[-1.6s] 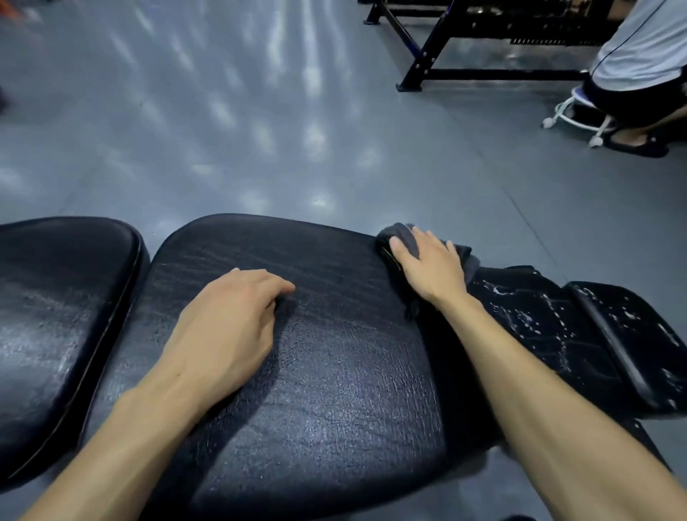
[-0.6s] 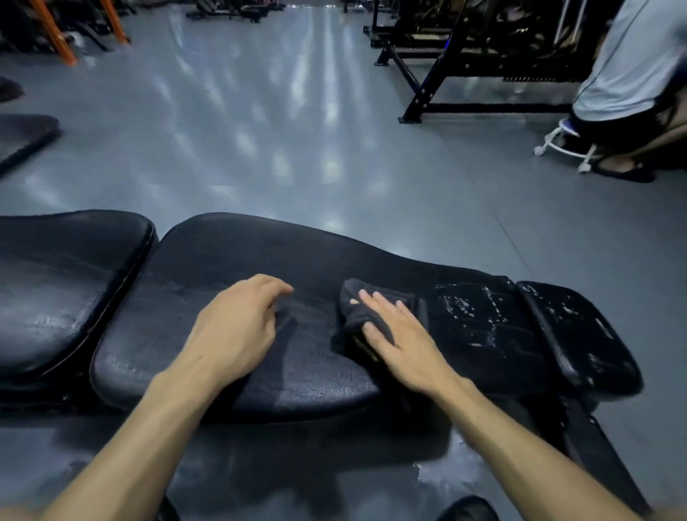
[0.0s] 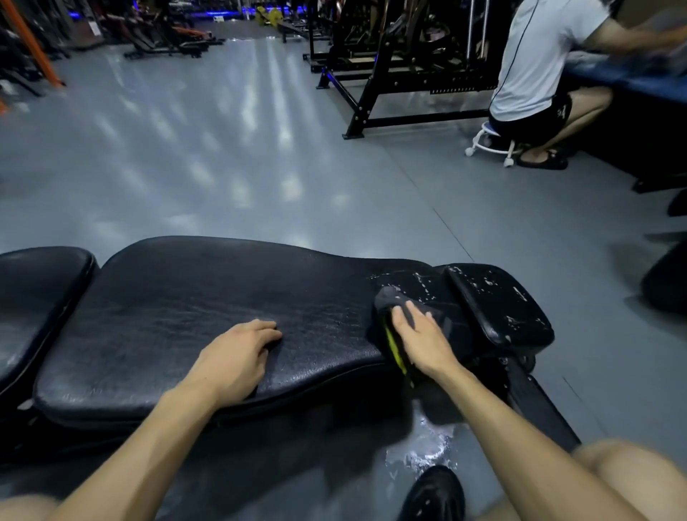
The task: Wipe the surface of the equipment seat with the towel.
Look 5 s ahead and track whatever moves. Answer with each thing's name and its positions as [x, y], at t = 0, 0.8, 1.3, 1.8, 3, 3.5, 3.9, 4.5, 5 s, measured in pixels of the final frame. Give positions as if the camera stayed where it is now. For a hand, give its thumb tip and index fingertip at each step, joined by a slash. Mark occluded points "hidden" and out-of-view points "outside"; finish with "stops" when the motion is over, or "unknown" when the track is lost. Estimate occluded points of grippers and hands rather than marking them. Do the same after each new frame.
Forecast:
dark gray towel with yellow trim: [406, 325] [393, 346] [428, 314] [420, 289] [401, 282] [451, 311] [442, 296] [447, 327] [642, 212]
left hand: [261, 345]/[280, 328] [262, 345]/[287, 328] [303, 311]/[321, 307] [301, 298]/[324, 293] [313, 286]/[332, 283] [329, 294]/[349, 292] [348, 305]/[368, 303] [347, 332]/[367, 330] [362, 338]/[383, 337]
right hand: [395, 308]/[402, 300] [366, 344]/[370, 322] [390, 309]/[418, 288] [386, 284]/[406, 263] [385, 295]/[381, 270] [430, 318]/[436, 297] [419, 298]/[428, 278] [430, 320]/[429, 306] outside/[641, 173]

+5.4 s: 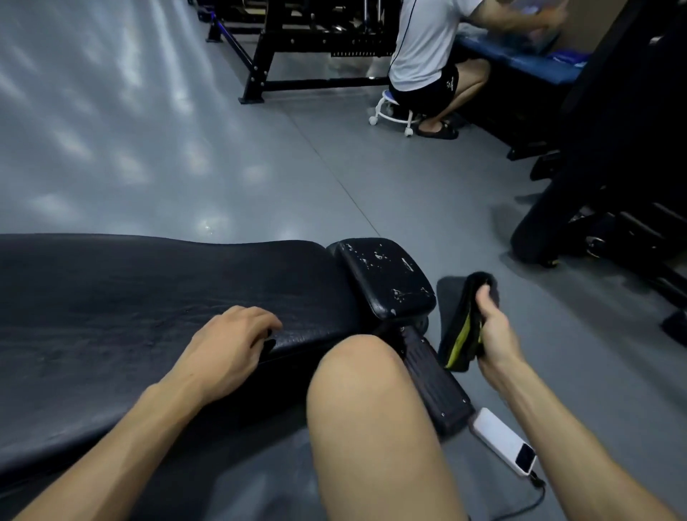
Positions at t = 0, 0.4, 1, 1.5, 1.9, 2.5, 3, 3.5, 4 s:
dark gray towel with yellow trim: [467, 320] [424, 318] [397, 295] [399, 296] [421, 288] [401, 273] [395, 261] [366, 256] [343, 246]
left hand: [260, 335]/[279, 328] [299, 304]/[301, 296] [297, 304]/[302, 292] stops
right hand: [478, 284]/[453, 297] [430, 294]/[417, 307] [369, 277]/[391, 263] [377, 284]/[397, 267] [415, 269]/[421, 277] [380, 270]/[387, 252] [378, 257]/[374, 248] [355, 248]/[350, 243] [324, 232]/[327, 245]

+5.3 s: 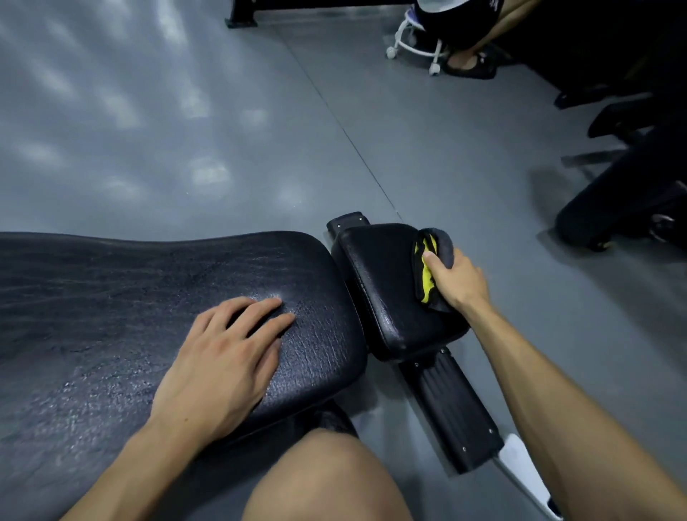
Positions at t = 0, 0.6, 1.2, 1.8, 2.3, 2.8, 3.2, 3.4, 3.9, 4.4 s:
dark gray towel with yellow trim: [434, 269] [445, 275] [354, 227] [447, 330] [451, 327] [445, 334] [468, 305] [450, 263] [328, 227] [335, 232]
right hand: [429, 249]/[436, 258] [440, 252]/[440, 264] [333, 219]/[343, 227] [440, 324]/[436, 307] [449, 316]/[482, 319] [440, 321]/[471, 335] [456, 279]/[452, 291] [426, 237]/[430, 260] [305, 225]/[326, 234] [315, 227]/[333, 242]

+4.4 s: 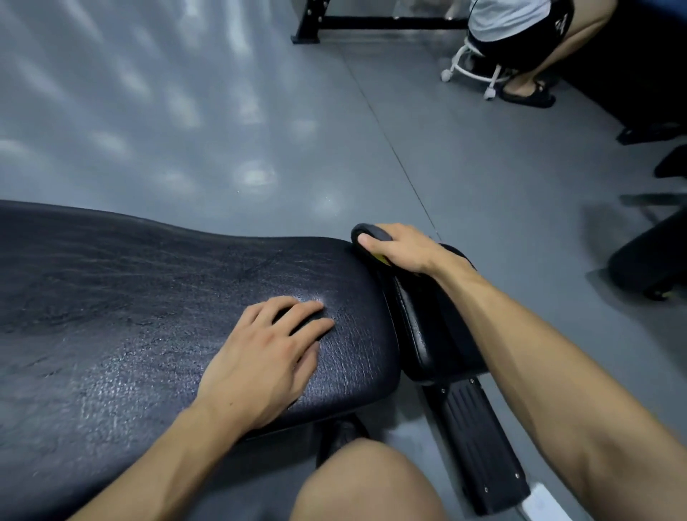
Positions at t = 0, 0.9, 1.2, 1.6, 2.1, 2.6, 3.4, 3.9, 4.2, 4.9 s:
dark gray towel with yellow trim: [380, 245] [391, 272] [414, 318] [425, 358] [392, 257] [343, 243] [344, 244] [270, 248] [305, 252] [282, 236]
left hand: [315, 348]/[325, 324] [314, 344]/[326, 323] [312, 346]/[323, 325] [312, 345]/[323, 325] [312, 346]/[323, 324] [313, 344]/[324, 323] [313, 344]/[324, 323] [311, 346]/[324, 327] [260, 353]/[287, 328] [21, 329]/[75, 300]
right hand: [362, 238]/[377, 254] [388, 288]/[402, 287] [404, 343]/[421, 341] [437, 376]/[451, 372] [393, 274]/[380, 270] [336, 220]/[343, 234] [321, 228]/[338, 248] [237, 238]/[248, 232] [276, 246]/[284, 225] [257, 230]/[279, 230]

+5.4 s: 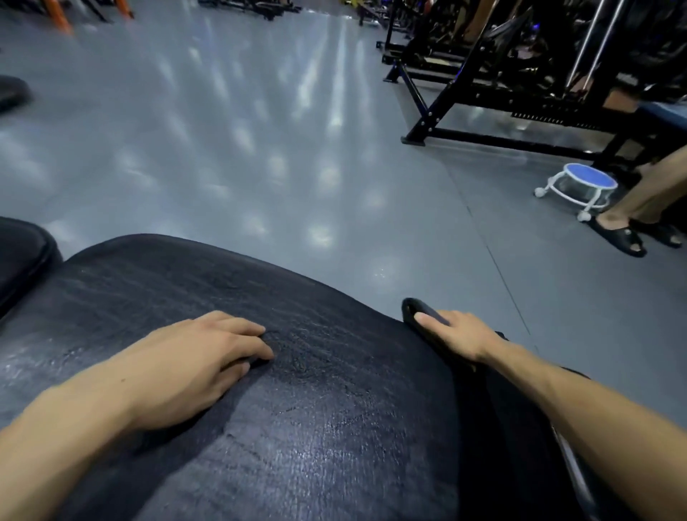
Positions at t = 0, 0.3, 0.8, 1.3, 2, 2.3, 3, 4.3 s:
dark gray towel with yellow trim: [432, 324] [324, 286] [365, 298] [127, 230] [97, 240] [81, 248] [69, 251] outside
left hand: [256, 356]/[283, 343] [183, 357]/[225, 339] [127, 342]/[168, 326] [34, 332]/[95, 319] outside outside outside outside
right hand: [418, 315]/[427, 335] [314, 275]/[329, 290] [358, 292]/[372, 322] [107, 227]/[140, 242] [15, 250]/[76, 260] [9, 261]/[59, 272] [4, 249]/[56, 264] outside

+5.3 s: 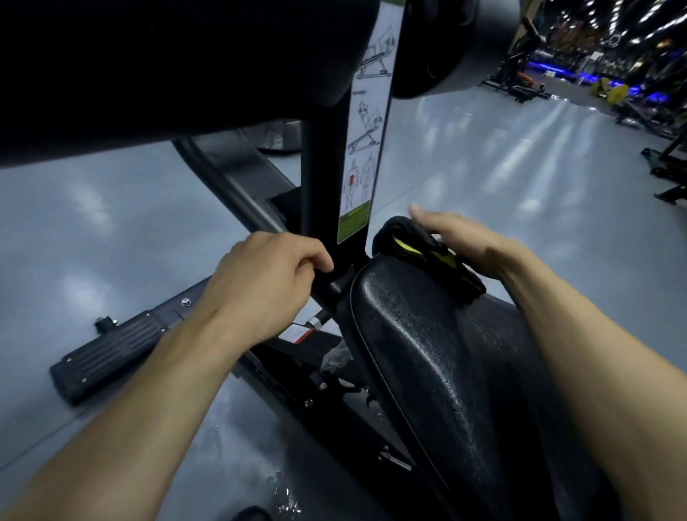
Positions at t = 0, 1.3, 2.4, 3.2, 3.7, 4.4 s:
dark gray towel with yellow trim: [426, 256] [378, 270] [440, 421] [447, 426] [484, 488] [527, 516]
left hand: [304, 257]/[334, 264] [313, 216]/[343, 220] [281, 291]/[331, 290] [281, 310]/[323, 321] [367, 339]/[411, 353] [458, 368]/[496, 388]
right hand: [405, 203]/[398, 242] [333, 266]/[338, 262] outside/[407, 511] [401, 517]/[369, 450] outside/[429, 501] outside/[484, 475]

